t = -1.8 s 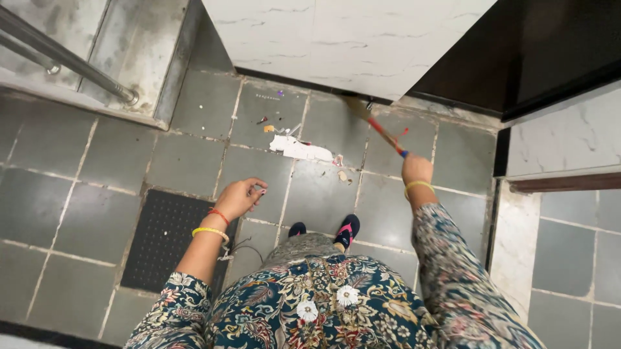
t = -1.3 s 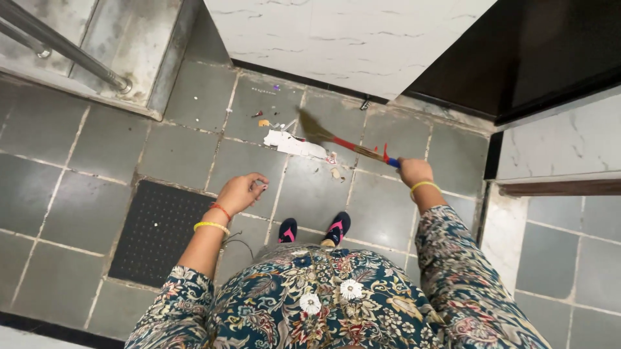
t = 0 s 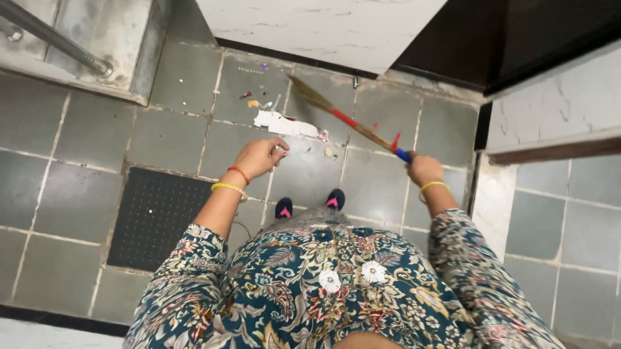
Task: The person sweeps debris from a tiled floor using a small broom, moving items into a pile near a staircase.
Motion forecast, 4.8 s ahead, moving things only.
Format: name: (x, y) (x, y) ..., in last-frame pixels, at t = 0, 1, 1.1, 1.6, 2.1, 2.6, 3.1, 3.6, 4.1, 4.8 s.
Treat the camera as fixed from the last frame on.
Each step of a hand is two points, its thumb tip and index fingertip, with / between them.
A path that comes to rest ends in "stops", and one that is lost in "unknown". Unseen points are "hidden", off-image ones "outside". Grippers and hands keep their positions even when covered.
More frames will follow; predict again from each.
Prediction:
grass broom with red and blue handle: (343, 117) (316, 147) (330, 149) (369, 223) (254, 160) (258, 124) (242, 94) (190, 55) (230, 90) (167, 61)
torn white paper scrap: (286, 125) (233, 128) (235, 106) stops
left hand: (284, 154)/(287, 151) (252, 185)/(256, 179) (255, 190)/(258, 183) (271, 194)/(275, 188) (173, 180)/(179, 173) (91, 165)/(98, 158) (49, 129)/(54, 122) outside outside outside
right hand: (406, 165)/(408, 155) (367, 196)/(371, 187) (387, 204)/(389, 194) (384, 245)/(393, 247) (279, 199)/(289, 197) (295, 172)/(305, 168) (254, 122)/(265, 120) (247, 84)/(257, 81) (250, 112)/(259, 115) (195, 126)/(208, 124)

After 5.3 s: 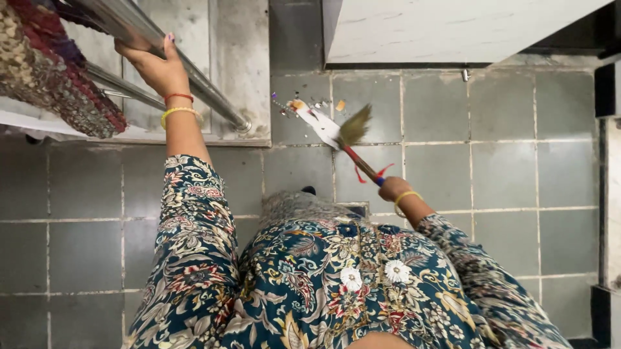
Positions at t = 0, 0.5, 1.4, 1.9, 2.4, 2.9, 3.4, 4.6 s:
grass broom with red and blue handle: (352, 155) (351, 116) (304, 122) (320, 98) (319, 121) (319, 24) (330, 33) (319, 6)
torn white paper scrap: (322, 126) (301, 106) (303, 93) (291, 48) (288, 34) (303, 25) outside outside
left hand: (170, 37)/(115, 36) (171, 39)/(116, 37) (172, 41)/(116, 39) (175, 40)/(117, 37) (174, 43)/(116, 45) (172, 54)/(116, 59) (160, 32)/(112, 56) (157, 50)/(127, 68)
right hand: (385, 190)/(387, 189) (419, 170)/(423, 162) (336, 159)/(347, 163) (366, 153)/(375, 148) (386, 110)/(389, 108) (363, 34)/(364, 36) outside/(396, 1) outside

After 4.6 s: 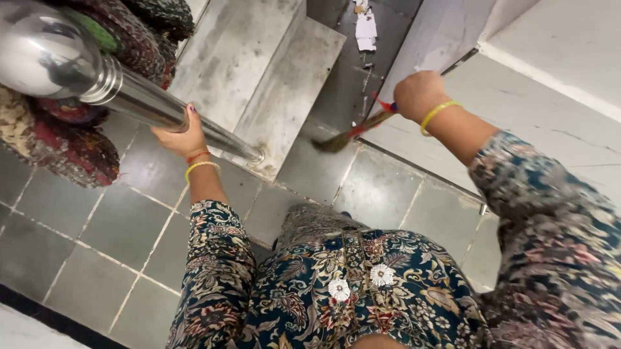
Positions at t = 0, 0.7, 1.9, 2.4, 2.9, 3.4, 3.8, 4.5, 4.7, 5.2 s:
grass broom with red and blue handle: (357, 131) (374, 69) (378, 99) (345, 78) (373, 36) (374, 22) outside outside outside outside
torn white paper scrap: (366, 27) (366, 27) (366, 27) (366, 27) outside outside outside outside outside (267, 34)
left hand: (192, 106)/(156, 110) (192, 113)/(164, 112) (298, 80)/(300, 77) (316, 58)/(318, 60) (321, 33)/(322, 34) (329, 37)/(327, 39) outside outside outside outside
right hand: (405, 103)/(410, 103) (396, 80)/(395, 80) (371, 150)/(372, 147) (337, 114)/(341, 116) (386, 91)/(389, 95) (383, 46)/(385, 48) outside outside outside outside

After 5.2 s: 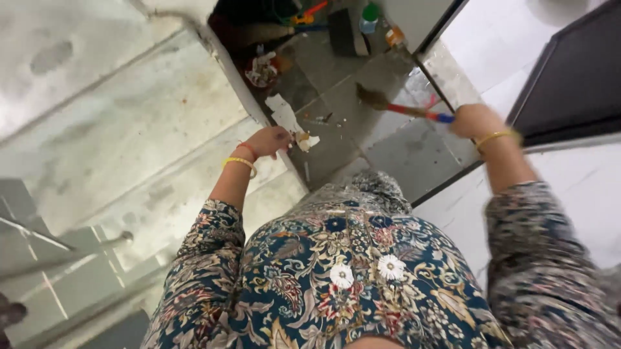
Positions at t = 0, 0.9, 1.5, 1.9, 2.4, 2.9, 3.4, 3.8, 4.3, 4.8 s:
grass broom with red and blue handle: (399, 109) (385, 93) (399, 104) (379, 137) (405, 69) (399, 95) (446, 42) (417, 27) (457, 66) (412, 45)
torn white paper scrap: (288, 120) (288, 120) (288, 120) (288, 120) (288, 120) (288, 120) (288, 120) (381, 56) (280, 113) (280, 113)
left hand: (290, 139)/(289, 140) (310, 146)/(303, 152) (374, 174)/(369, 180) (424, 215)/(421, 222) (427, 195)/(422, 201) (446, 166)/(439, 172) (454, 151)/(448, 154) (462, 136)/(457, 135) (451, 143)/(444, 146) (452, 158)/(444, 162)
right hand: (455, 122)/(463, 120) (425, 73)/(425, 68) (465, 13)/outside (408, 90)/(401, 78) outside (439, 43)/(436, 33) outside outside outside outside

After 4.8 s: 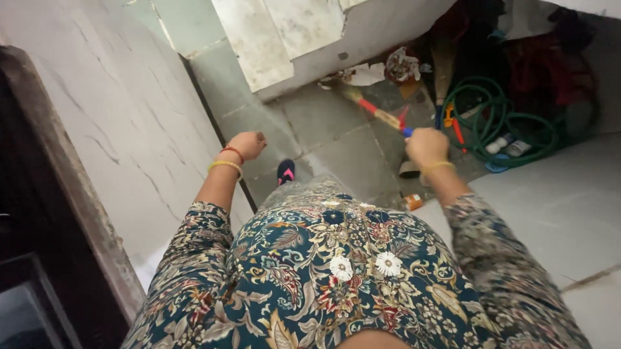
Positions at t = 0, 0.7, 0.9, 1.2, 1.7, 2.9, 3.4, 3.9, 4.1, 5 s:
grass broom with red and blue handle: (369, 106) (417, 135) (427, 115) (439, 162) (530, 127) hidden hidden hidden hidden hidden
left hand: (265, 143)/(264, 142) (290, 136)/(290, 137) (295, 136)/(296, 137) (311, 134)/(311, 133) (342, 127)/(337, 127) outside outside outside outside outside
right hand: (406, 142)/(416, 145) (461, 157)/(463, 160) (481, 169)/(490, 170) (521, 184)/(527, 186) (581, 221)/(592, 234) outside outside outside outside outside

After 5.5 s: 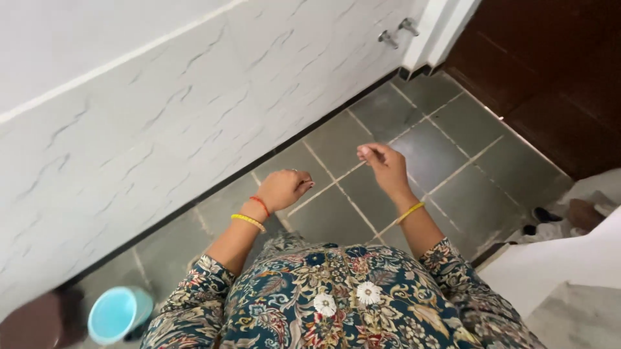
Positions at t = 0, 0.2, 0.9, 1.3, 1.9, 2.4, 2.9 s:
left hand: (311, 186)/(309, 186) (338, 117)/(336, 118) (488, 40)/(480, 44) outside/(619, 54) outside outside outside
right hand: (366, 153)/(362, 151) (387, 101)/(385, 101) (541, 37)/(535, 40) outside outside outside outside

